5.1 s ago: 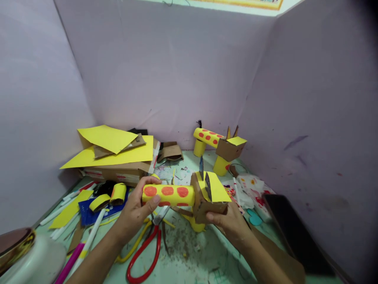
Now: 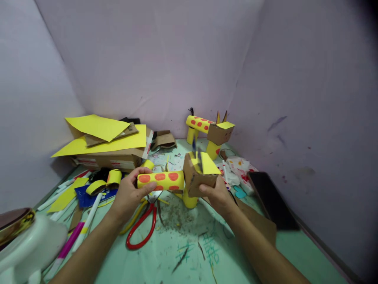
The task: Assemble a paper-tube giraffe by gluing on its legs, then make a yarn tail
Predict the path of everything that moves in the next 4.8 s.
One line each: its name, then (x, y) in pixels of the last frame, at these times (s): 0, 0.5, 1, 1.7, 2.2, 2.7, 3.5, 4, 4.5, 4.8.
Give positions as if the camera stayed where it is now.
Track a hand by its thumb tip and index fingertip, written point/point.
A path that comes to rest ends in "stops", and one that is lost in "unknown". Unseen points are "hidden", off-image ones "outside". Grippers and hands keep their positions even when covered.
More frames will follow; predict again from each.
yellow paper tube with red spots: (161, 181) (132, 187) (128, 190) (128, 190) (128, 190) (128, 190) (128, 190) (128, 190) (131, 190) (132, 190)
cardboard giraffe head with blue ears and yellow tube: (200, 176) (195, 178) (165, 177) (157, 177) (162, 179) (168, 184) (175, 184) (190, 165) stops
floral-patterned hot glue gun: (223, 174) (223, 174) (223, 174) (223, 169) (224, 166) (211, 186) (218, 183) (237, 164) (225, 171) (216, 179)
left hand: (156, 182)/(149, 174) (143, 177)/(136, 174) (175, 201)/(166, 188) (166, 196)/(161, 193) (163, 199)/(152, 193) (166, 205)/(155, 198) (175, 205)/(165, 197) (190, 181)/(186, 182) (125, 197)/(133, 185) (131, 196)/(139, 182)
right hand: (200, 186)/(197, 170) (213, 168)/(192, 168) (211, 173)/(208, 163) unknown

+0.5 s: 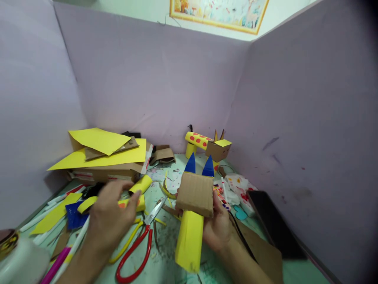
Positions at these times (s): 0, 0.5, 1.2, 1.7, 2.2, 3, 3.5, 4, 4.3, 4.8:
yellow paper tube with red spots: (129, 205) (124, 208) (124, 208) (124, 208) (124, 208) (124, 208) (124, 208) (127, 208) (128, 208) (168, 237)
cardboard giraffe head with blue ears and yellow tube: (195, 197) (164, 195) (157, 194) (161, 197) (167, 203) (174, 203) (189, 182) stops
floral-patterned hot glue gun: (219, 193) (219, 193) (222, 189) (224, 186) (212, 207) (219, 204) (236, 184) (225, 191) (216, 199) (218, 199)
left hand: (142, 195)/(135, 191) (174, 222)/(164, 207) (164, 217)/(158, 212) (161, 219)/(150, 211) (164, 226)/(152, 218) (173, 227)/(163, 217) (189, 200)/(185, 200) (120, 215)/(130, 202) (127, 215)/(136, 199) (179, 243)/(171, 226)
right hand: (213, 187)/(192, 185) (211, 192)/(208, 181) unknown

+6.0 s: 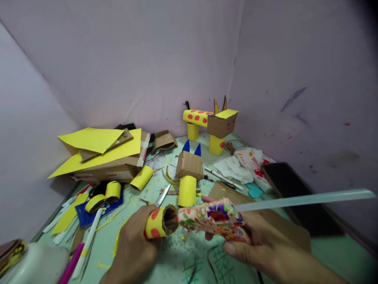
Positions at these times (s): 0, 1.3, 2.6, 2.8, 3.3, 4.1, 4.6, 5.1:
floral-patterned hot glue gun: (213, 217) (208, 224) (211, 213) (209, 213) (210, 212) (210, 217) (209, 222) (208, 227)
right hand: (222, 246)/(201, 221) (219, 252)/(201, 238) (214, 237)/(202, 221) (214, 235)/(202, 223) (215, 236)/(208, 230) (216, 243)/(221, 244) (216, 250)/(209, 241) (218, 258)/(201, 242)

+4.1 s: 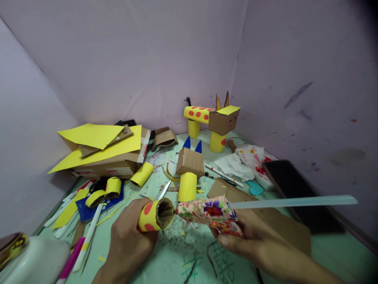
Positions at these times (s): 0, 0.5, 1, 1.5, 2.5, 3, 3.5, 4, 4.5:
floral-patterned hot glue gun: (210, 213) (209, 217) (208, 222) (207, 224) (213, 217) (208, 220) (207, 221) (206, 225) (207, 224)
right hand: (216, 238)/(221, 239) (216, 245)/(209, 236) (217, 253)/(201, 237) (218, 256)/(209, 250) (219, 240)/(207, 228) (215, 246)/(199, 233) (214, 249)/(200, 236) (214, 256)/(200, 240) (212, 257)/(206, 248)

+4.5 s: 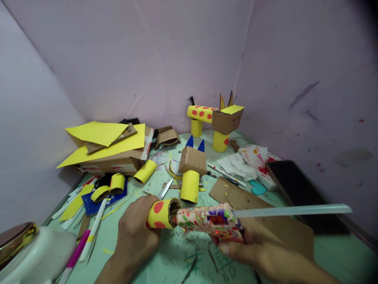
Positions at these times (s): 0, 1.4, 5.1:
yellow paper tube with red spots: (157, 215) (157, 215) (166, 184)
floral-patterned hot glue gun: (209, 220) (209, 220) (214, 149)
left hand: (156, 216)/(161, 206) (158, 217)/(161, 206) (178, 187)/(175, 177)
right hand: (214, 251)/(208, 243) (218, 253)/(200, 229) (196, 172)/(196, 171)

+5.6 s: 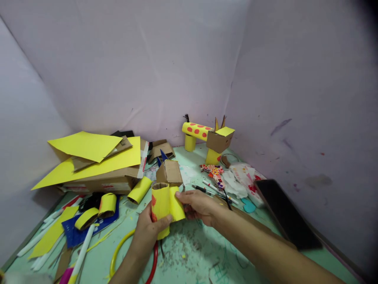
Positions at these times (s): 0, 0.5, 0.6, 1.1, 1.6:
yellow paper tube with red spots: (161, 211) (162, 211) (159, 209) (163, 209) (171, 214)
cardboard giraffe head with blue ears and yellow tube: (169, 175) (176, 172) (184, 166) (205, 169) (202, 173)
left hand: (174, 214)/(167, 199) (172, 220)/(169, 203) (160, 218)/(163, 201) (146, 221)/(160, 199) (169, 223)/(172, 205)
right hand: (173, 194)/(176, 201) (182, 205)/(178, 192) (191, 198)/(187, 185) (202, 206)/(196, 191) (198, 209)/(191, 193)

